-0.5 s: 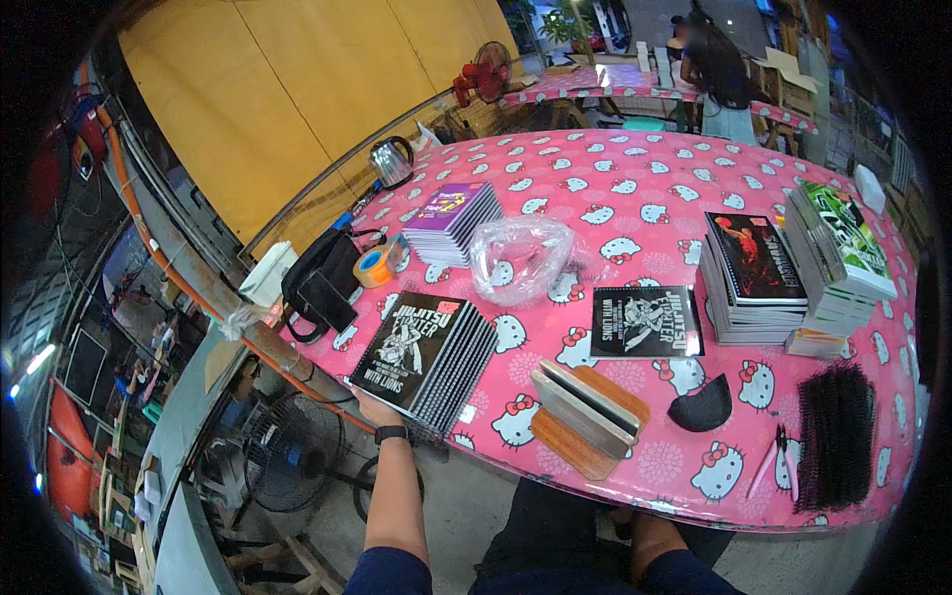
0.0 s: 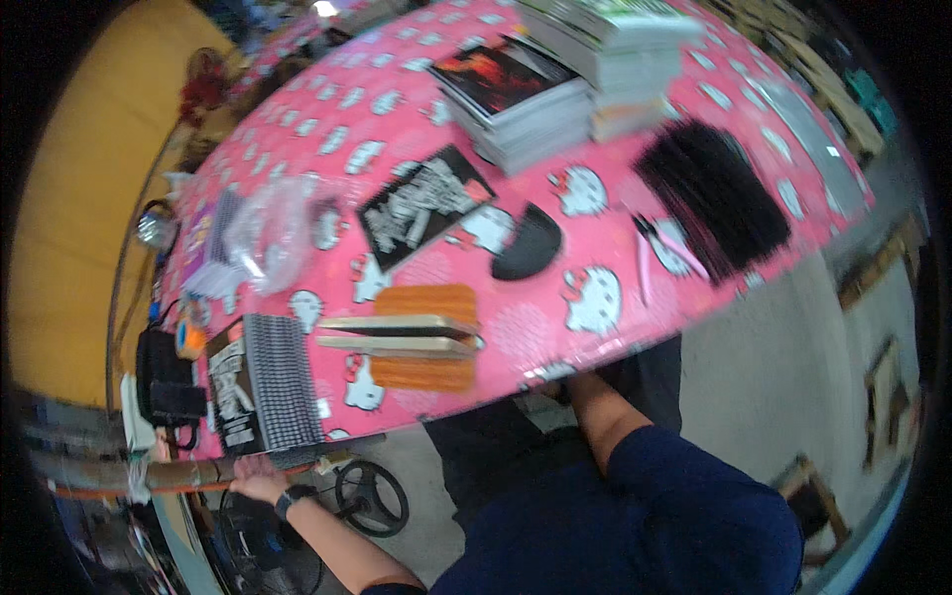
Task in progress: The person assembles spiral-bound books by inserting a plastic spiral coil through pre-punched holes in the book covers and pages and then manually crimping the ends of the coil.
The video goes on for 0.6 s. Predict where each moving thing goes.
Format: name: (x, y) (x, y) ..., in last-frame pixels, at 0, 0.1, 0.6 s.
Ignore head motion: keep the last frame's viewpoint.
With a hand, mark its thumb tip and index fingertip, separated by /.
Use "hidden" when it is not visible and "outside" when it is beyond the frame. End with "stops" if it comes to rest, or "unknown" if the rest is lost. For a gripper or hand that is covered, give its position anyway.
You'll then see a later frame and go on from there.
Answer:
left hand: (230, 476)/(236, 455) (214, 491)/(208, 476) (442, 363)/(420, 343)

